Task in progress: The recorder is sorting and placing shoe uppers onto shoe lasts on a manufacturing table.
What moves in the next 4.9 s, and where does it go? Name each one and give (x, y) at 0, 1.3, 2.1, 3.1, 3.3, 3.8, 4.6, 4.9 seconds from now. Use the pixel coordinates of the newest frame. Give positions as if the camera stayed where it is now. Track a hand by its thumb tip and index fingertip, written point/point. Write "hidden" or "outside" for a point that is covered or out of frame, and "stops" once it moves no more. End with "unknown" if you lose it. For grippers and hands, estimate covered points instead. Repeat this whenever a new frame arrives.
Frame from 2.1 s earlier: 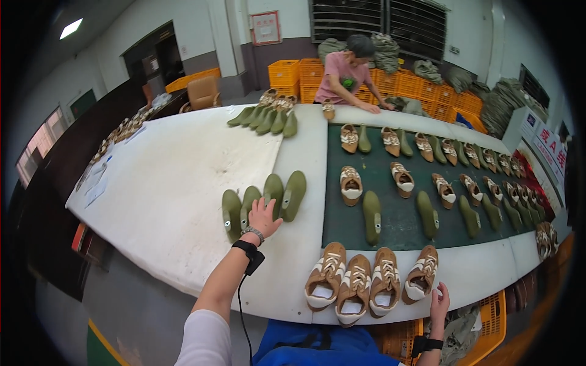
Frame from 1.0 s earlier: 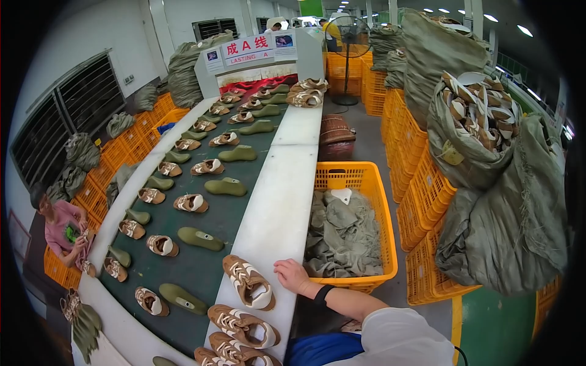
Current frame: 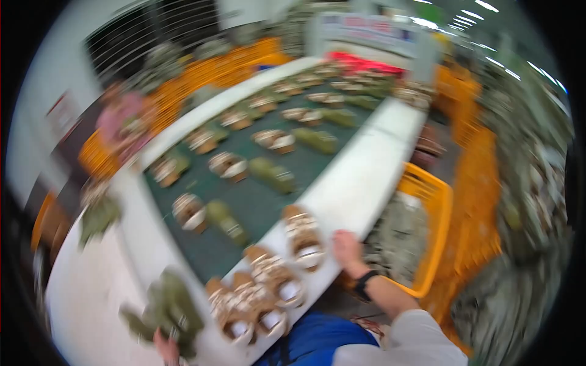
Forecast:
left hand: (173, 329)/(162, 321) (181, 336)/(165, 335) (180, 332)/(167, 331) (182, 332)/(169, 331) (181, 330)/(170, 330) (178, 336)/(167, 335) (179, 338)/(166, 336) (197, 314)/(178, 307)
right hand: (342, 241)/(341, 236) (351, 238)/(349, 234) (355, 233)/(353, 229) (352, 222)/(349, 214) (353, 226)/(350, 217) (347, 234)/(345, 224) (345, 237)/(342, 227) (343, 240)/(341, 231)

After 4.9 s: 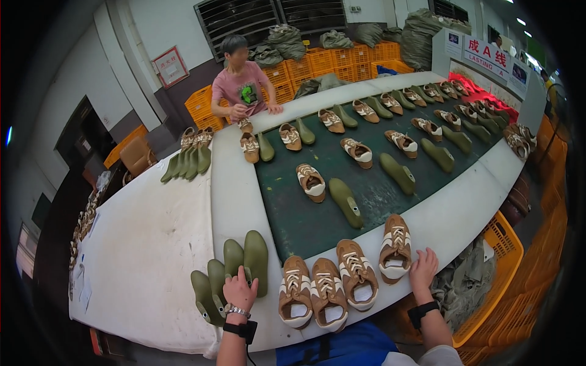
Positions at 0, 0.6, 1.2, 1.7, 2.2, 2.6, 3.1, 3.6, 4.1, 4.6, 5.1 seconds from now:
olive green shoe last: (255, 261) (284, 221) (283, 227) (299, 225) stops
brown and white shoe upper: (295, 291) (295, 291) (295, 291) (295, 291) (295, 291) (295, 291) (298, 290) (280, 291) (265, 200) (275, 195) (275, 195)
left hand: (256, 282)/(241, 269) (287, 232)/(277, 217) (282, 246)/(284, 236) (295, 308)/(295, 285) (302, 330)/(298, 310) (298, 327)/(292, 315) (306, 327)/(296, 312) (286, 320)/(270, 314) (273, 212)/(262, 211) (264, 214)/(256, 206) (232, 292)/(215, 284)
right hand: (418, 262)/(420, 253) (412, 266)/(415, 255) (404, 261)/(407, 251) (406, 261)/(410, 250) (408, 262)/(411, 252) (408, 264)/(412, 253) (418, 263)/(421, 253) (414, 263)/(416, 254) (412, 269)/(413, 259) (412, 269)/(414, 259) (411, 261)/(413, 252)

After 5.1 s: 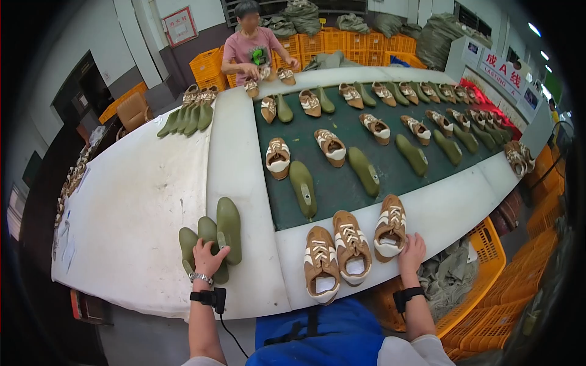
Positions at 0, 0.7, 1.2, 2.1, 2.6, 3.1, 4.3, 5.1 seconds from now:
olive green shoe last: (229, 230) (250, 227) (266, 232) stops
olive green shoe last: (210, 242) (227, 232) (243, 238) stops
left hand: (227, 251)/(211, 241) (244, 239)/(238, 224) (264, 253)/(252, 236) (261, 256)/(248, 238) (201, 266)/(186, 252) (232, 256)/(215, 243) (242, 255)/(231, 244) (244, 260)/(232, 247)
right hand: (406, 245)/(409, 237) (401, 246)/(405, 238) (421, 209)/(421, 201) (365, 177)/(357, 169) (416, 242)/(422, 232) (413, 237)/(420, 229) (414, 239)/(421, 230) (418, 239)/(423, 230)

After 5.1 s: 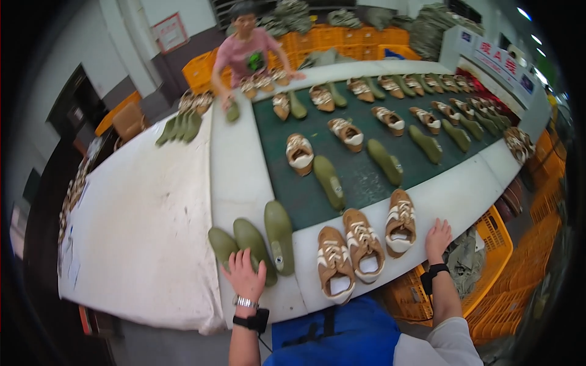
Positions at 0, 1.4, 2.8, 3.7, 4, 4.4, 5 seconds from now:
olive green shoe last: (279, 237) (279, 237) (279, 237) (279, 237) (279, 237) (281, 232) (291, 186)
left hand: (261, 264)/(247, 250) (269, 263)/(250, 246) (254, 253)/(243, 241) (261, 269)/(252, 254) (264, 296)/(259, 278) (285, 270)/(281, 244) (299, 205)/(292, 188)

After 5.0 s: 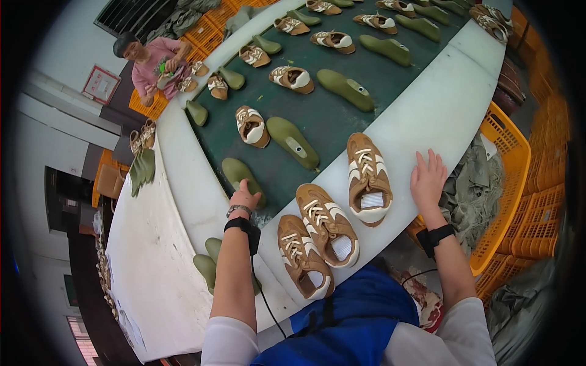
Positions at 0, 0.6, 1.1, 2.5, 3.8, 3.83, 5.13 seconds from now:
olive green shoe last: (215, 250) (215, 250) (215, 250) (215, 250) (215, 276) (216, 277) (209, 283)
olive green shoe last: (205, 271) (205, 271) (205, 271) (205, 271) (194, 286) (194, 287) (186, 287)
brown and white shoe upper: (369, 178) (369, 178) (356, 177) (196, 175) stops
left hand: (260, 196)/(247, 180) (359, 238)/(362, 212) (335, 205)/(342, 199) (212, 190)/(205, 186) (236, 277)/(218, 274) (237, 274)/(218, 272) (241, 268)/(227, 266)

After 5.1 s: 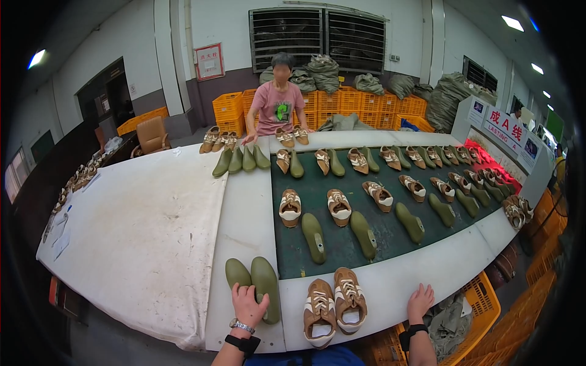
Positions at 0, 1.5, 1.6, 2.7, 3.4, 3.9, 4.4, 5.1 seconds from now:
left hand: (266, 297)/(253, 287) (259, 296)/(247, 287) (259, 296)/(247, 287) (255, 296)/(243, 287) (253, 295)/(242, 287) (251, 296)/(240, 287) (250, 295)/(239, 286) (249, 302)/(239, 286)
right hand: (417, 293)/(422, 286) (413, 294)/(418, 287) (413, 295)/(418, 287) (409, 295)/(415, 288) (408, 296)/(413, 289) stops

